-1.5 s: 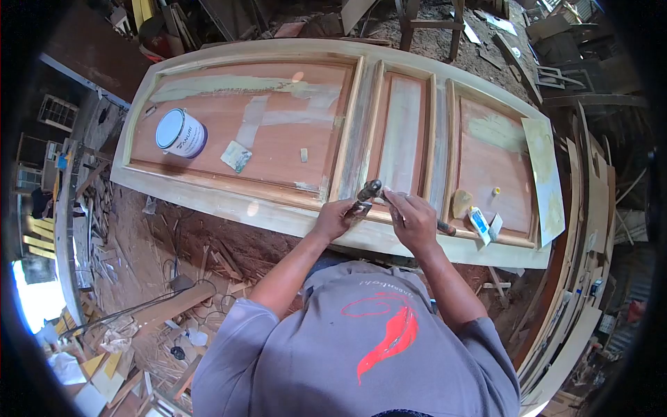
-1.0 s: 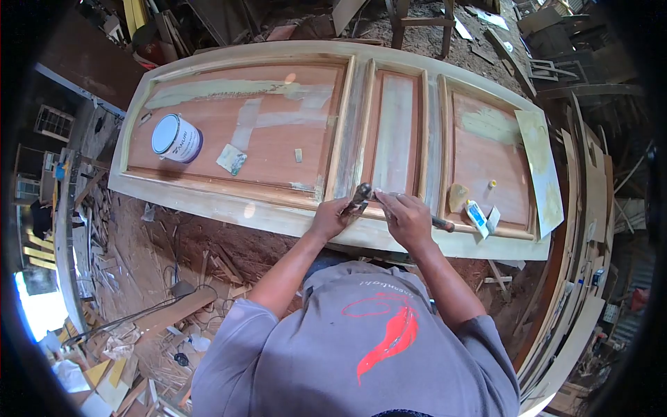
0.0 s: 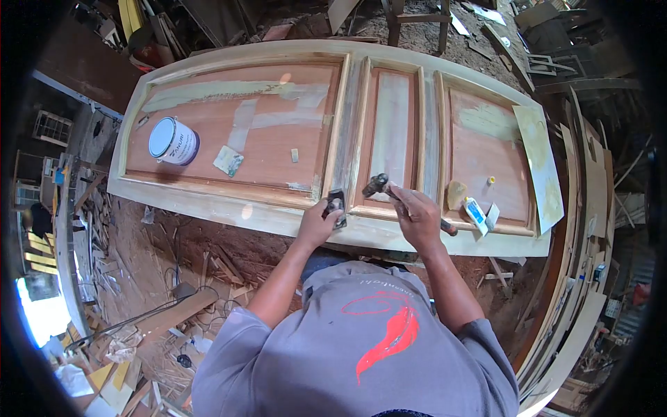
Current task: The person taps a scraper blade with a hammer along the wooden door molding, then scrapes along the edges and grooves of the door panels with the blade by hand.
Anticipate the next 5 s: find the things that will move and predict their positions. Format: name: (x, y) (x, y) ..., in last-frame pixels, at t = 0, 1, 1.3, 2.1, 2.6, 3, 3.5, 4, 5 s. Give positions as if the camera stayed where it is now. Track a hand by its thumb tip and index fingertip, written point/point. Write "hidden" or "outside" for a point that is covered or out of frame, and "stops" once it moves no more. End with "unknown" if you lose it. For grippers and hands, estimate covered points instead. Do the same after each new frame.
claw hammer: (401, 202) (415, 206) (418, 210) (412, 212) stops
small metal hand plane (scraper): (336, 207) (352, 235) (354, 239) (385, 226) (381, 228) (373, 217) (352, 211) (345, 209) (380, 207)
left hand: (341, 213)/(335, 209) (346, 246)/(346, 217) (350, 250)/(354, 223) (347, 223)/(344, 212) (345, 229)/(342, 220) (314, 194)/(303, 180) (312, 195)/(303, 181) (312, 196)/(303, 184) (338, 210)/(326, 184)
right hand: (395, 202)/(393, 185) (410, 210)/(416, 197) (418, 216)/(423, 203) (390, 230)/(397, 235) (386, 234)/(390, 230) (381, 224)/(381, 216) (360, 211)/(358, 208) (354, 216)/(351, 212) (382, 208)/(390, 205)

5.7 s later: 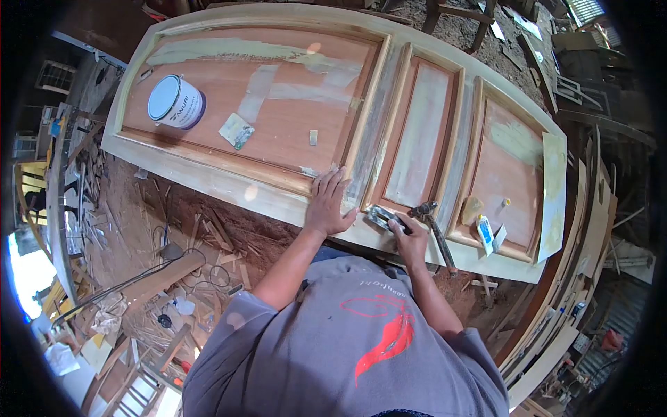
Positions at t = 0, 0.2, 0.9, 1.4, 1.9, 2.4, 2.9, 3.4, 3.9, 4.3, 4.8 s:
small metal hand plane (scraper): (385, 219) (384, 220) (384, 222) (380, 220) (380, 221) (400, 216) (377, 211) (367, 213) (365, 208) (366, 208) (355, 205)
left hand: (356, 210)/(349, 179) (356, 210)/(350, 180) (359, 212)/(350, 181) (359, 213)/(350, 181) (357, 213)/(351, 181) (360, 213)/(349, 179) (355, 213)/(347, 181) (360, 211)/(348, 181) (357, 214)/(348, 181) (353, 215)/(349, 182) (357, 214)/(358, 192)
right hand: (392, 223)/(398, 216) (390, 224)/(395, 217) (390, 227)/(396, 219) (385, 225)/(393, 216) (385, 225)/(392, 216) (406, 221)/(408, 211) (387, 209)/(383, 204) (371, 212)/(373, 211) (365, 206)/(368, 204) (371, 203)/(370, 203) (363, 206)/(359, 196)

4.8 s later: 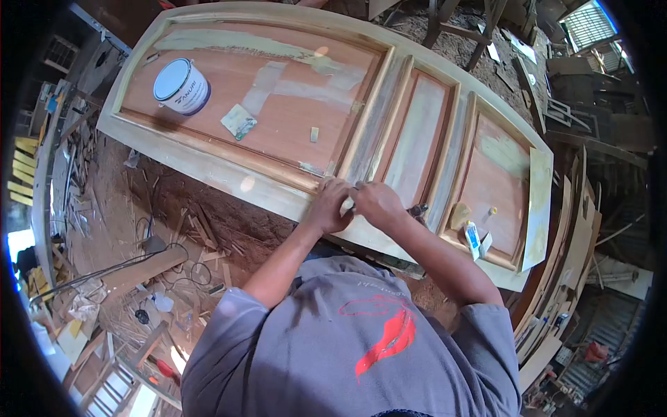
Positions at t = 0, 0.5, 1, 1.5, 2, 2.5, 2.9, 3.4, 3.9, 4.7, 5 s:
claw hammer: (421, 219) (421, 219) (421, 219) (421, 219) (421, 219) (436, 202) (400, 207) (368, 207) (375, 208) (386, 184) (377, 181)
small metal hand plane (scraper): (352, 200) (324, 177) (358, 185) (370, 176) (369, 181) (331, 164) (307, 159) (310, 158) stops
left hand: (352, 210)/(355, 189) (328, 190)/(326, 186) (352, 199)/(346, 193) (367, 189)/(359, 185) (366, 194)/(356, 189) (331, 178)/(328, 178) (313, 173)/(308, 172) stops
right hand: (360, 202)/(356, 192) (391, 215)/(397, 189) (376, 195)/(382, 170) (375, 184)/(384, 151) (375, 187)/(382, 157) (421, 207)/(434, 192) (404, 233)/(408, 216) (385, 220)/(384, 216) (384, 222)/(385, 223) (375, 200)/(390, 202) (363, 201)/(381, 201)

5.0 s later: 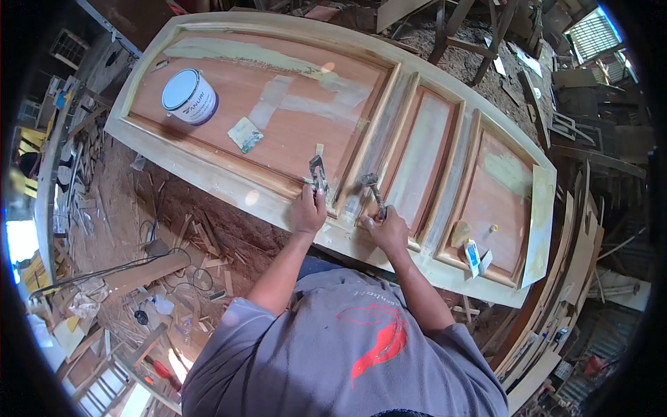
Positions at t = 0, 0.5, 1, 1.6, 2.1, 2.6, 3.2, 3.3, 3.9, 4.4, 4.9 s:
claw hammer: (378, 201) (409, 224) (453, 256) (455, 256) (452, 248) stops
small metal hand plane (scraper): (318, 175) (318, 176) (388, 193) (376, 191) (342, 204) (336, 213) (379, 200) (373, 203) (371, 203) (402, 199) (416, 207)
left hand: (321, 191)/(315, 191) (321, 190)/(315, 190) (381, 205)/(377, 202) (373, 202)/(369, 202) (336, 217)/(333, 215) (330, 225)/(326, 223) (353, 247)/(356, 230) (351, 249)/(353, 237) (345, 245)/(347, 232) (356, 248)/(362, 225) (355, 251)/(363, 227)
right hand: (365, 219)/(382, 219) (394, 235)/(404, 238) (437, 275)/(447, 256) (442, 271)/(454, 253) (417, 252)/(431, 234) (351, 271)/(348, 246) (384, 189)/(387, 189) (378, 190)/(381, 190) (377, 192)/(378, 185) (409, 194)/(408, 190) (427, 213)/(427, 205)

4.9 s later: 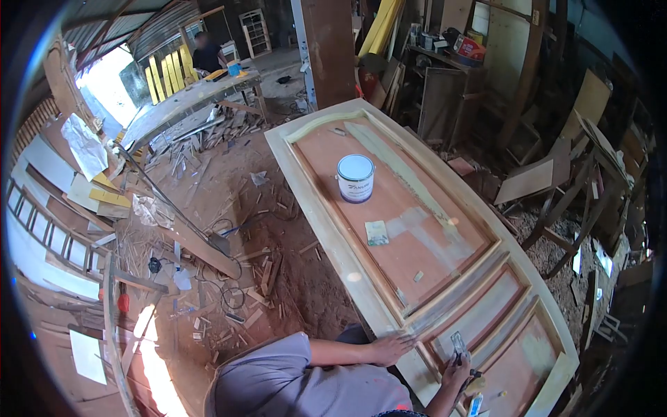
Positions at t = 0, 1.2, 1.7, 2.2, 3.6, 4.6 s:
small metal hand plane (scraper): (459, 348) (459, 339) (458, 343) (460, 355) (455, 374) (426, 343)
left hand: (399, 355)/(415, 342) (410, 340)/(417, 337) (415, 337)/(415, 334) (413, 340)/(414, 339) (410, 338)/(409, 335) (367, 301)/(381, 287)
right hand: (464, 355)/(467, 350) (464, 342)/(467, 333) (456, 344)/(460, 336) (455, 357)/(459, 347) (455, 374)/(455, 371) (430, 336)/(428, 338)

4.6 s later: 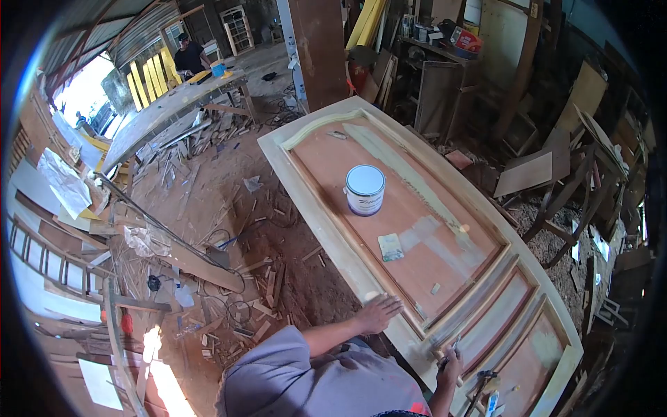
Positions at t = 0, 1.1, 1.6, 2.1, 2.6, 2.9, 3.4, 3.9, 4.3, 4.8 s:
small metal hand plane (scraper): (448, 354) (442, 365) (441, 358) (450, 354) (457, 342) (447, 346) (454, 342) (458, 338) (471, 326) (512, 272)
left hand: (388, 320)/(402, 305) (414, 341)/(427, 335) (407, 342)/(426, 338) (431, 330)/(439, 325) (459, 293)/(463, 277) stops
right hand: (451, 347)/(450, 349) (433, 365)/(449, 363) (432, 358)/(447, 355) (442, 353)/(457, 353) (450, 343)/(466, 340) (441, 349)/(458, 345) (448, 343)/(465, 340) (453, 339)/(469, 336) (465, 327)/(480, 325) (508, 271)/(518, 271)

